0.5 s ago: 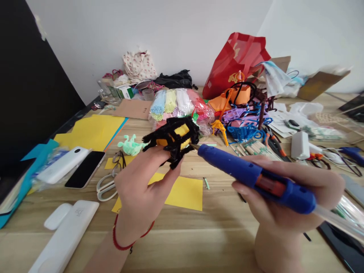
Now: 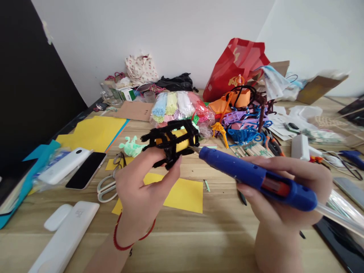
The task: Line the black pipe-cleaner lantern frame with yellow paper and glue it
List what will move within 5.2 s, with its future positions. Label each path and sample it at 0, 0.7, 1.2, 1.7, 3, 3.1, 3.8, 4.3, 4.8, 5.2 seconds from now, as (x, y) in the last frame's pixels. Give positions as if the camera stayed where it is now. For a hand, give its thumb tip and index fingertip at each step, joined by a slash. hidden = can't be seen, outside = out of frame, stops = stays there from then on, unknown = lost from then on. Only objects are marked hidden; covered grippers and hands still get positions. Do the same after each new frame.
black pipe-cleaner lantern with yellow paper lining: (174, 141) (175, 140) (169, 137) (163, 134) (192, 153) (193, 153) (195, 152) (196, 150) (199, 147) (197, 151)
blue hot glue gun: (256, 161) (260, 147) (247, 153) (210, 155) hidden hidden (205, 170) stops
left hand: (176, 161)/(177, 158) (172, 149)/(169, 145) (168, 144)/(165, 141) (161, 140)/(156, 139) (190, 170)/(189, 164) (190, 169)/(189, 163) (191, 169)/(190, 164) (194, 166)/(193, 160) (198, 166)/(190, 151) (183, 163)/(190, 163)

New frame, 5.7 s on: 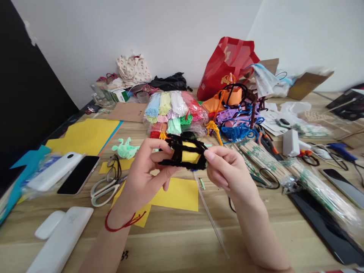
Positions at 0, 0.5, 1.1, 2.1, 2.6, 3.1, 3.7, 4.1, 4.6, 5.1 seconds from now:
black pipe-cleaner lantern with yellow paper lining: (186, 152) (187, 150) (189, 150) (190, 151) (176, 141) (166, 137) (174, 140) (179, 142) (182, 142) (190, 144)
left hand: (184, 167)/(168, 156) (183, 162)/(163, 153) (180, 169)/(177, 153) (186, 168)/(185, 161) (175, 149)/(170, 150) (162, 143)/(160, 145) (172, 148)/(170, 148) (176, 150)/(175, 149) (181, 153)/(179, 154) (189, 159)/(184, 159)
right hand: (204, 152)/(204, 164) (194, 167)/(200, 164) (197, 168)/(203, 158) (201, 170)/(210, 167) (200, 151)/(207, 140) (197, 151)/(197, 151) (197, 153)/(202, 146) (196, 154)/(196, 147) (196, 151)/(198, 147) (204, 149)/(205, 149)

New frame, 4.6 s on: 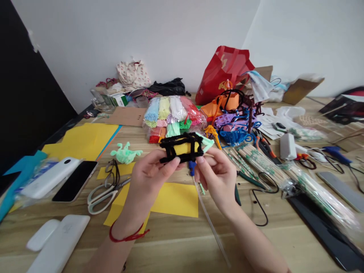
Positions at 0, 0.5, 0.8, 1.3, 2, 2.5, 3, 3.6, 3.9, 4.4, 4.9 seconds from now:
black pipe-cleaner lantern with yellow paper lining: (183, 148) (190, 149) (191, 151) (189, 150) (187, 151) (187, 150) (187, 151) (187, 154) (182, 156) (181, 158) (181, 160)
left hand: (181, 159)/(180, 160) (189, 164)/(185, 165) (190, 165)/(188, 164) (186, 164)/(185, 162) (186, 162)/(182, 164) (186, 163)/(184, 159) (178, 164)/(189, 155) (173, 161)/(186, 155) (177, 161)/(181, 154) (179, 163)/(184, 154) (179, 167)/(188, 158)
right hand: (197, 156)/(198, 152) (204, 154)/(205, 154) (205, 156)/(208, 157) (209, 158)/(209, 158) (205, 154)/(201, 156) (205, 156)/(201, 158) (201, 165)/(205, 165) (201, 168)/(207, 170) (196, 175)/(203, 177) (193, 176)/(202, 181) (190, 179)/(206, 185)

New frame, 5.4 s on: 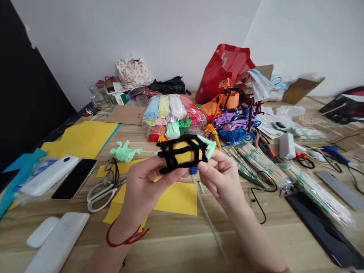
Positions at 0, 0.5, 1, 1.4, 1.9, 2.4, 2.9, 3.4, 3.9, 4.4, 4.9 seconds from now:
black pipe-cleaner lantern with yellow paper lining: (184, 153) (184, 153) (180, 146) (162, 137) (156, 135) (165, 140) (177, 146) (178, 146) (175, 144) (171, 141) (166, 141)
blue hot glue gun: (193, 171) (193, 171) (193, 171) (193, 163) (219, 137) (252, 146) (247, 165) (246, 168) (250, 170) (246, 171) (231, 181)
left hand: (187, 168)/(185, 165) (186, 166)/(182, 169) (179, 155)/(175, 158) (160, 142)/(158, 147) (159, 148)/(156, 145) (166, 157)/(170, 149) (175, 168)/(179, 161) (176, 170)/(180, 162) (174, 168)/(179, 161) (171, 165)/(178, 156) (164, 151)/(166, 151)
right hand: (196, 163)/(198, 162) (195, 162)/(197, 162) (198, 149)/(196, 151) (191, 164)/(192, 158) (215, 149)/(212, 138) (269, 150)/(241, 149) (235, 178)/(229, 164) (232, 181)/(229, 169) (230, 178)/(230, 168) (222, 179)/(227, 167) (211, 182)/(218, 164)

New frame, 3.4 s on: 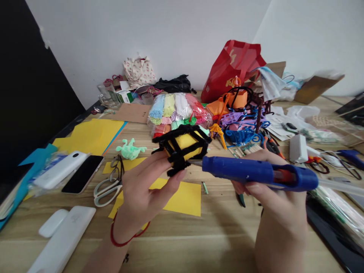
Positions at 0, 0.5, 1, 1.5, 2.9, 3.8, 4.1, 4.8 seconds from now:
black pipe-cleaner lantern with yellow paper lining: (184, 146) (181, 144) (177, 141) (172, 141) (191, 148) (187, 168) (185, 169) (190, 158)
blue hot glue gun: (259, 172) (263, 175) (259, 176) (241, 185) (240, 155) (240, 161) (241, 164) (243, 163)
left hand: (182, 170)/(186, 163) (180, 168)/(185, 162) (176, 166)/(184, 157) (170, 150)/(172, 151) (186, 163)/(177, 143) (168, 165)/(172, 170) (167, 159)/(163, 170) (185, 172)/(180, 171)
right hand: (241, 185)/(237, 172) (239, 182)/(239, 170) (230, 183)/(235, 169) (217, 184)/(227, 166) (209, 157)/(219, 150) (206, 166)/(216, 157) (205, 169)/(217, 158) (207, 162)/(224, 153)

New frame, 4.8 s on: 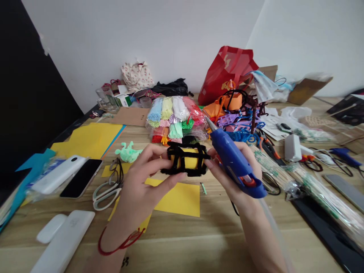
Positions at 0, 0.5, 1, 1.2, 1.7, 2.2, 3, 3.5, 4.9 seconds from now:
black pipe-cleaner lantern with yellow paper lining: (187, 159) (177, 149) (187, 150) (186, 150) (189, 153) (174, 147) (178, 151) (181, 153) (174, 151)
blue hot glue gun: (235, 162) (238, 160) (231, 161) (230, 164) (239, 159) (247, 160) (262, 177) (249, 174) (244, 183)
left hand: (183, 172)/(178, 171) (174, 158)/(168, 157) (175, 167)/(177, 164) (173, 167)/(175, 162) (181, 172)/(181, 159) (175, 158)/(171, 166) (178, 165)/(179, 167) (184, 173)/(175, 165) (177, 167)/(172, 162)
right hand: (204, 161)/(219, 152) (211, 155)/(212, 155) (200, 160)/(212, 157) (200, 161)/(212, 161) (203, 162)/(211, 156) (211, 161)/(220, 151) (239, 191)/(254, 161) (228, 189)/(246, 162) (216, 190)/(243, 176)

